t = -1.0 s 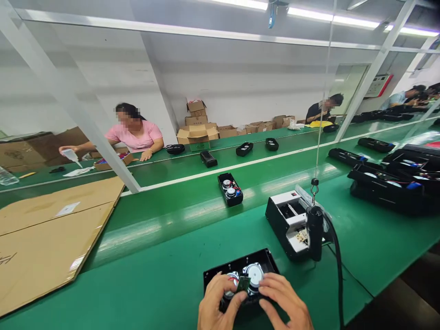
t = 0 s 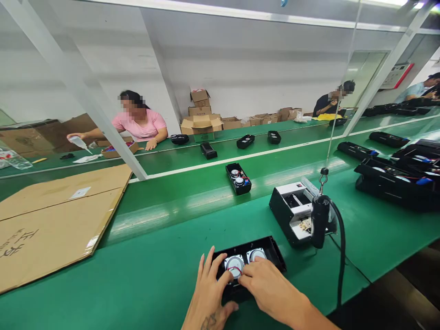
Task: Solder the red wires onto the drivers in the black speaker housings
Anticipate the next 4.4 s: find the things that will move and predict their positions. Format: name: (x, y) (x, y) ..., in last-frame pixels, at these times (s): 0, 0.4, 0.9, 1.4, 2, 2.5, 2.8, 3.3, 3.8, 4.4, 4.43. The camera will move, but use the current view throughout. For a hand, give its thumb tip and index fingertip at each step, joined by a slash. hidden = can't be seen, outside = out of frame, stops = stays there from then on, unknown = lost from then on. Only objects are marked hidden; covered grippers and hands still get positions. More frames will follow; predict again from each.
black speaker housing with two drivers: (247, 269) (248, 267) (249, 258) (245, 252) (245, 253) (246, 254) (244, 252) (247, 262) (247, 265) (248, 262) (249, 262)
black corded electric screwdriver: (320, 221) (320, 221) (320, 221) (320, 221) (320, 221) (320, 221) (320, 221) (320, 221) (322, 215) (368, 213) (365, 212)
left hand: (223, 301)/(230, 280) (225, 293)/(236, 278) (234, 287)/(234, 280) (233, 273)/(225, 262) (234, 274)/(226, 262) (236, 277)/(226, 264) (234, 269)/(225, 258) (233, 289)/(233, 286) (229, 286)/(233, 286) (232, 282)/(235, 282) (232, 282)/(236, 282)
right hand: (250, 283)/(244, 288) (254, 278)/(247, 289) (247, 280)/(237, 272) (238, 275)/(235, 262) (238, 268)/(231, 259) (240, 273)/(236, 263) (234, 271)/(236, 258) (243, 289)/(238, 284) (310, 224)/(320, 214) (331, 207)/(340, 204) (327, 207)/(336, 205)

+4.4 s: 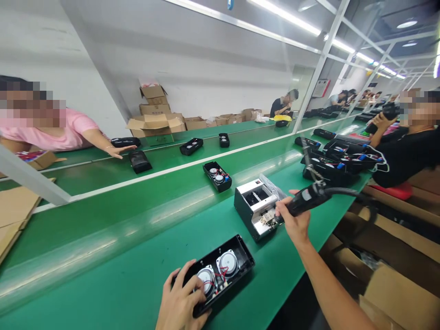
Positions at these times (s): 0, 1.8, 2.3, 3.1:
black corded electric screwdriver: (305, 201) (262, 275) (303, 198) (263, 233)
left hand: (197, 304)/(200, 304) (201, 305)/(206, 305) (200, 303)/(203, 302) (207, 308)/(208, 306)
right hand: (278, 201)/(286, 197) (224, 285)/(228, 272) (278, 200)/(285, 195) (240, 247)/(244, 224)

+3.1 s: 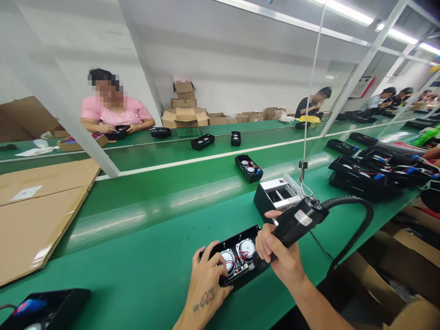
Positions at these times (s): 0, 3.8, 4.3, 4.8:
black speaker housing with two drivers: (235, 258) (193, 177) stops
black speaker housing with two drivers: (45, 313) hidden hidden (202, 268)
black corded electric screwdriver: (292, 225) hidden (294, 216) (294, 216)
small green circuit board: hidden outside outside (188, 281)

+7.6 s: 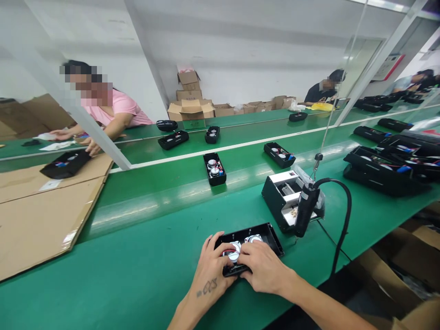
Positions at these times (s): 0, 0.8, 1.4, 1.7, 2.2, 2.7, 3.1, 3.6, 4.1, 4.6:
black speaker housing with two drivers: (246, 249) (244, 241) (243, 239) (243, 239) (245, 250) (243, 250) (246, 248) (244, 249) (243, 250) (248, 247)
black corded electric screwdriver: (306, 210) (306, 210) (306, 210) (306, 210) (307, 207) (317, 212) (332, 198) (292, 239) (261, 242) (351, 207)
left hand: (234, 273)/(233, 271) (231, 262)/(226, 253) (233, 254)/(224, 250) (232, 256)/(225, 250) (228, 274)/(232, 272) (223, 270)/(227, 268) (228, 269)/(232, 267) (238, 271)/(241, 270) (237, 268)/(247, 262) (233, 271)/(238, 267)
right hand: (243, 272)/(238, 265) (236, 261)/(234, 249) (236, 253)/(234, 247) (237, 254)/(236, 249) (301, 225)/(308, 220) (301, 210)/(305, 204) (308, 192)/(313, 193) (261, 251)/(266, 226) (238, 252)/(242, 230) (321, 197)/(335, 184)

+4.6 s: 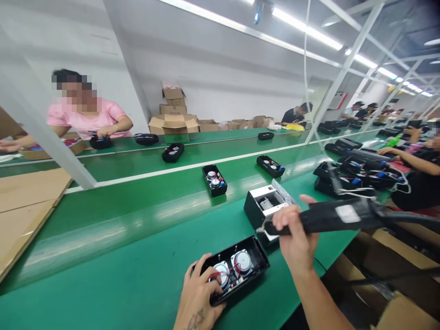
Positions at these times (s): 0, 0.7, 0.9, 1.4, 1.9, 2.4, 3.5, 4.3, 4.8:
black corded electric screwdriver: (316, 219) (319, 203) (313, 208) (292, 234) (256, 254) (315, 223) (300, 221) (247, 261) (247, 264)
right hand: (291, 212)/(302, 200) (299, 198)/(305, 194) (293, 202)/(300, 203) (268, 243)/(270, 229) (226, 269)/(231, 250) (296, 217)/(298, 204) (280, 220)/(285, 213) (219, 271)/(225, 259) (218, 275)/(225, 263)

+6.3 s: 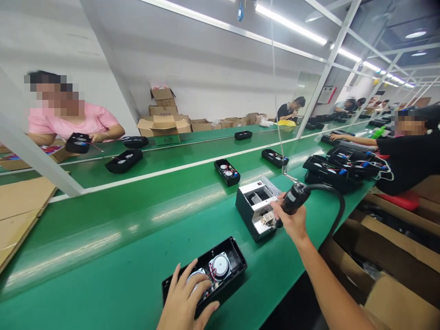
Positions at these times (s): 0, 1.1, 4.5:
black speaker housing with two drivers: (206, 277) (203, 278) (187, 196)
black corded electric screwdriver: (291, 203) (257, 248) (288, 236)
left hand: (213, 296)/(209, 286) (219, 286)/(218, 288) (248, 241)/(242, 251)
right hand: (271, 203)/(278, 200) (232, 256)/(237, 245) (274, 232)/(275, 226)

